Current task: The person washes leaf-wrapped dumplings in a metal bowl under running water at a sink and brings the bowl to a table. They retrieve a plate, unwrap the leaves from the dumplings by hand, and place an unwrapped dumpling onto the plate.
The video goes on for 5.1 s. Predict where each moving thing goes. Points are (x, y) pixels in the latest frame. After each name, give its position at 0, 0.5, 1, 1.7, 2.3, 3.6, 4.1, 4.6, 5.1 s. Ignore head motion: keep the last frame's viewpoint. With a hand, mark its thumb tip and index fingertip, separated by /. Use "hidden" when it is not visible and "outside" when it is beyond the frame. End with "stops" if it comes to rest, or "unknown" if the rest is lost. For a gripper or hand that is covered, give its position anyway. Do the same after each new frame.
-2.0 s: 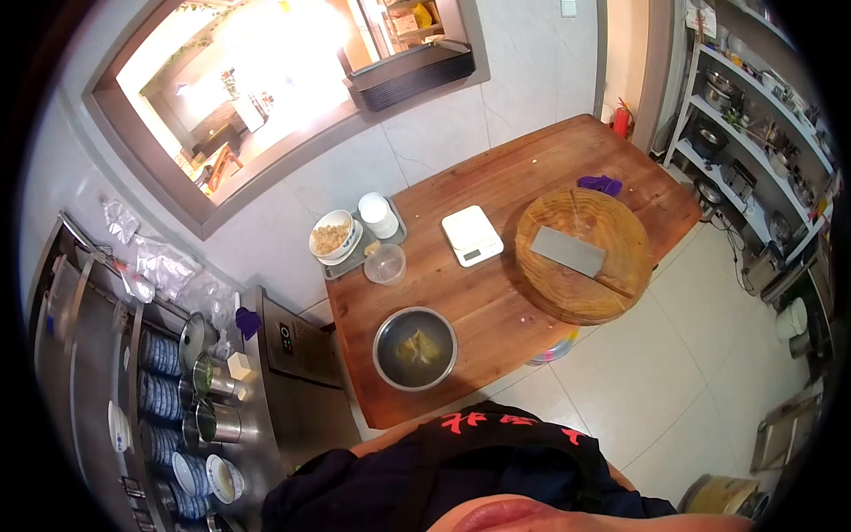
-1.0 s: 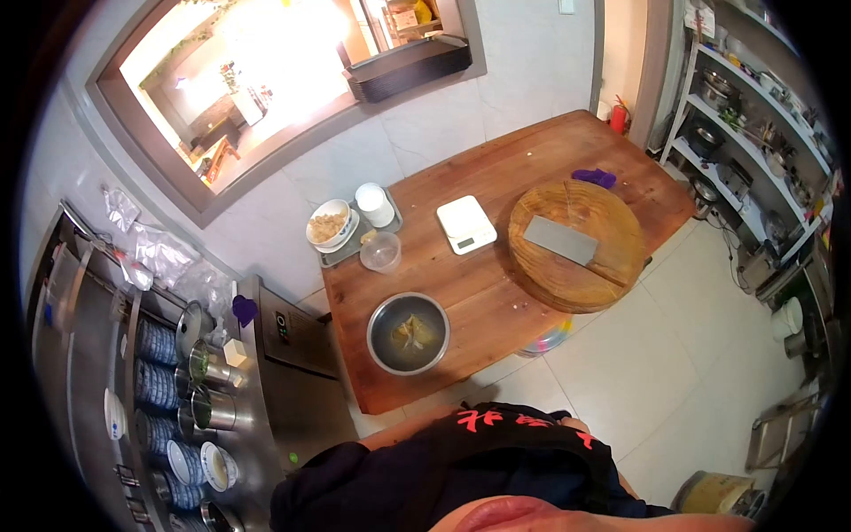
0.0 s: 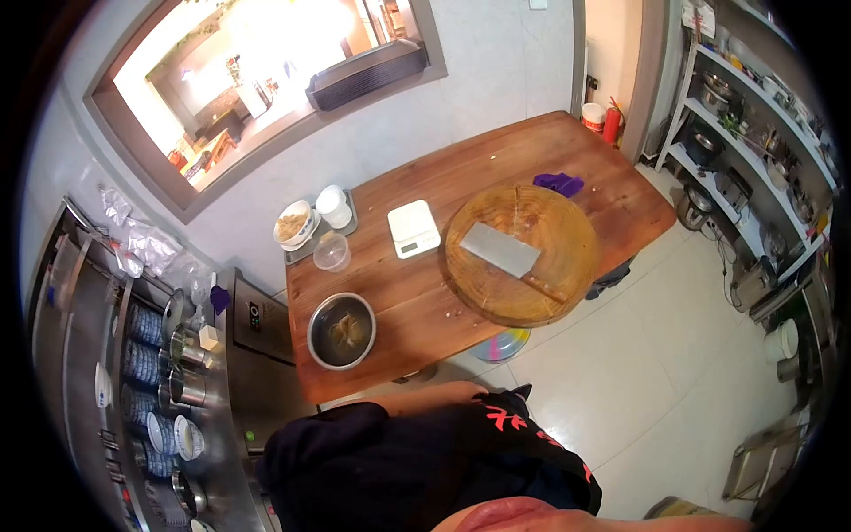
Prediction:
left hand: (480, 405)/(486, 396) (533, 373)/(533, 376) (622, 370)/(618, 373) (725, 300)/(721, 303) (717, 334)/(711, 336) unknown
right hand: (546, 442)/(548, 445) (607, 390)/(609, 390) (696, 385)/(697, 379) (764, 357)/(763, 356) (767, 296)/(762, 295) (488, 463)/(477, 467) unknown

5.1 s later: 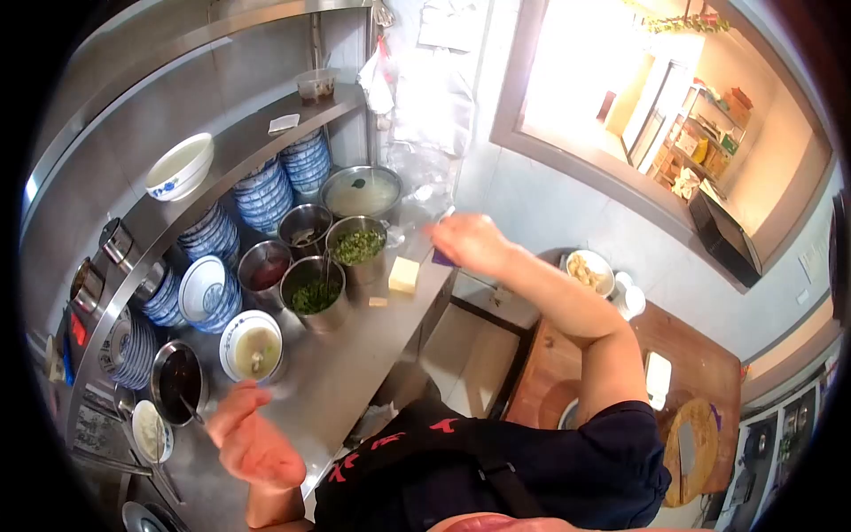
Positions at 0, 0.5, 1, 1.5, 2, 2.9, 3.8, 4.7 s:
clear plastic bag: hidden hidden (450, 24) (428, 30) (376, 174) (307, 364) (296, 392) (307, 398)
left hand: (268, 475)/(238, 428) (372, 207)/(370, 204) (390, 187)/(391, 187) (379, 203)/(385, 201) (369, 196)/(368, 188) (285, 356)/(288, 359) (265, 387)/(277, 393) (315, 421)/(316, 411)
right hand: (443, 243)/(438, 238) (451, 39)/(448, 40) (458, 25)/(456, 26) (446, 18)/(448, 19) (378, 206)/(373, 193) (368, 350)/(367, 312) (318, 383)/(315, 381) (316, 427)/(321, 420)

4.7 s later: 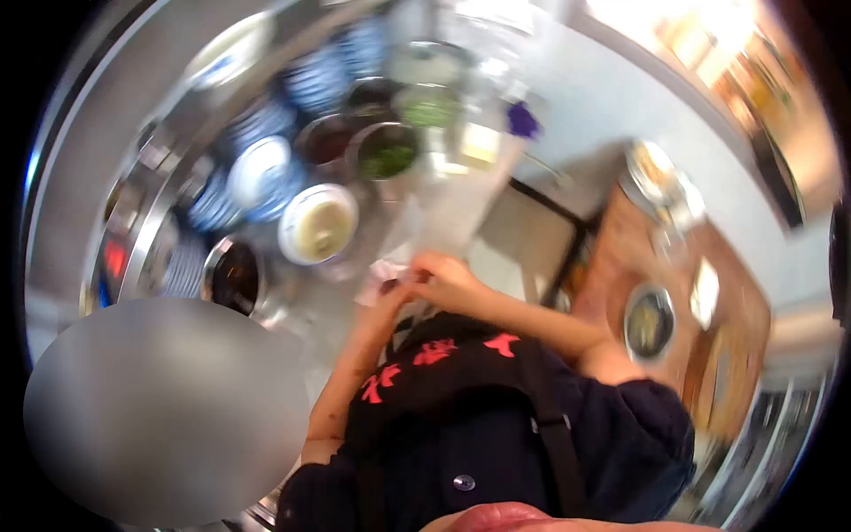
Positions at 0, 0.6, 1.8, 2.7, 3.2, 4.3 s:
clear plastic bag: (396, 255) (562, 321) (708, 490) (766, 472) hidden hidden
left hand: (405, 282)/(404, 271) (532, 282)/(540, 287) (718, 480)/(720, 483) (772, 456)/(770, 457) unknown
right hand: (408, 287)/(413, 280) (601, 371)/(602, 367) (702, 507)/(707, 503) unknown

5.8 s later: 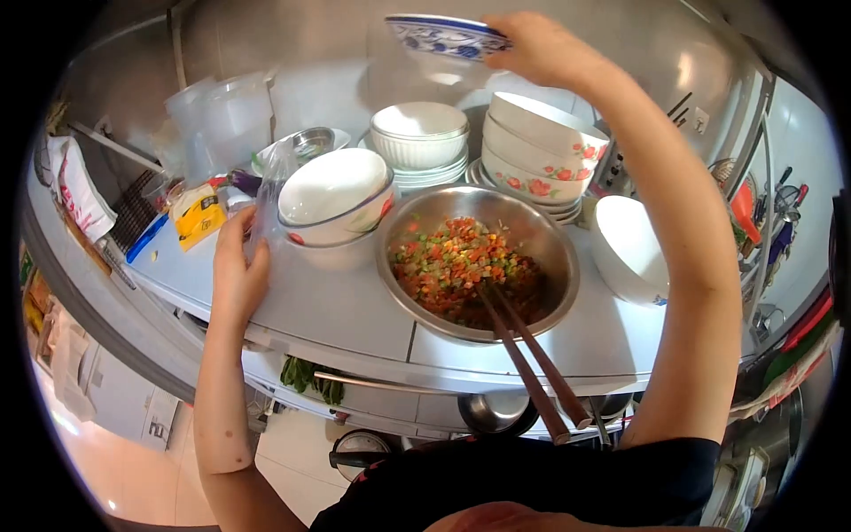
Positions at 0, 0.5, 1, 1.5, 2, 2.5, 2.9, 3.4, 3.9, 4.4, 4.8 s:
clear plastic bag: (273, 189) (273, 192) (269, 191) (267, 239) (267, 239) (267, 239) (267, 239) (267, 239) (267, 239) hidden hidden
blue-patterned large bowl: (448, 43) (545, 116) (562, 117) (562, 117) (562, 117) (562, 117) (562, 117) (562, 117) (562, 117) hidden hidden
white ribbed bowls: (419, 136) (419, 136) (412, 136) (410, 84) (421, 12) (450, 15) (415, 63) (383, 117) (383, 118) hidden hidden
pale blue-white plate: (423, 168) (423, 168) (423, 168) (423, 168) (442, 149) (421, 133) (363, 92) (110, 272) (207, 500) hidden hidden
left hand: (257, 241)/(250, 207) (264, 244)/(258, 210) (254, 231)/(247, 208) (316, 100)/(310, 95) (410, 177)/(408, 173) (396, 117)/(389, 116) (331, 74)/(322, 60) (86, 344)/(67, 331) outside unknown
right hand: (493, 62)/(487, 37) (587, 128)/(578, 103) (439, 140)/(426, 119) (423, 105)/(416, 93) (486, 23)/(476, 13) (515, 22)/(508, 7) (468, 1)/outside (414, 139)/(405, 114) (407, 150)/(398, 132) unknown

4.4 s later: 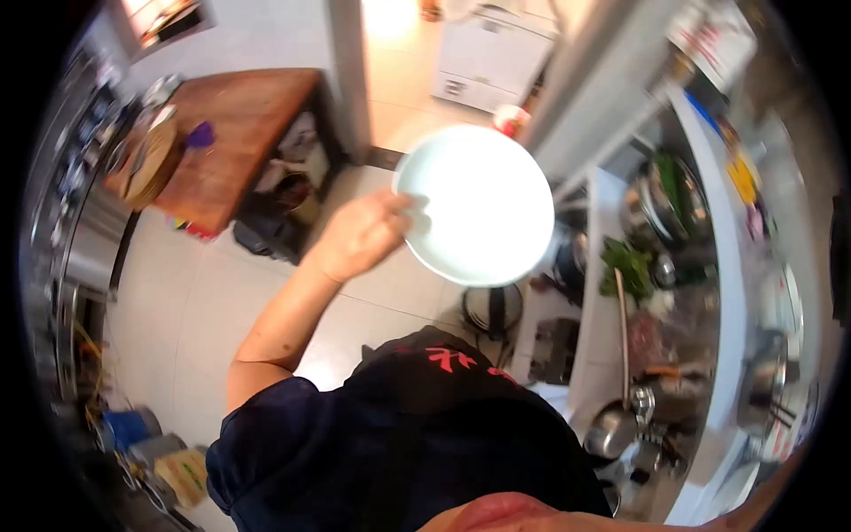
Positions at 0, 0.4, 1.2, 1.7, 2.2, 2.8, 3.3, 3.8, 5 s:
pale blue-white plate: (433, 222) (244, 244) (110, 285) (98, 220) (111, 189) (129, 176) (120, 167) stops

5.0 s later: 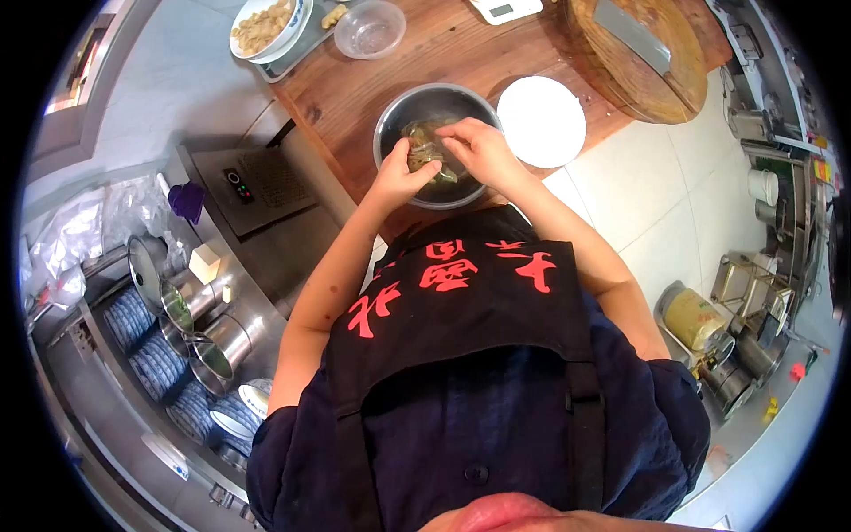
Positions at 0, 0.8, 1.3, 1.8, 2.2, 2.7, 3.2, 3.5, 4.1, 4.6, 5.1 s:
leaf-wrapped dumpling: (429, 157) (420, 156) (412, 164) (425, 164) (420, 163) (414, 163) (414, 166) (416, 167) (414, 168) (421, 166) (423, 163)
left hand: (436, 163)/(424, 144) (389, 131)/(425, 131) (414, 166)/(425, 131) (421, 162)/(425, 139) (417, 156)/(422, 134) (419, 162)/(419, 137) (418, 164)/(417, 142) (420, 164)/(420, 140) (412, 170)/(416, 144) (416, 165)/(422, 143) (422, 164)/(424, 140)
right hand: (447, 144)/(442, 135) (447, 150)/(440, 133) (434, 158)/(431, 149) (435, 148)/(438, 144) (439, 135)/(440, 139) (428, 157)/(430, 152) (430, 156)/(430, 147) (429, 162)/(432, 156) (424, 150)/(419, 142) (432, 147)/(429, 155) (433, 148)/(434, 148)

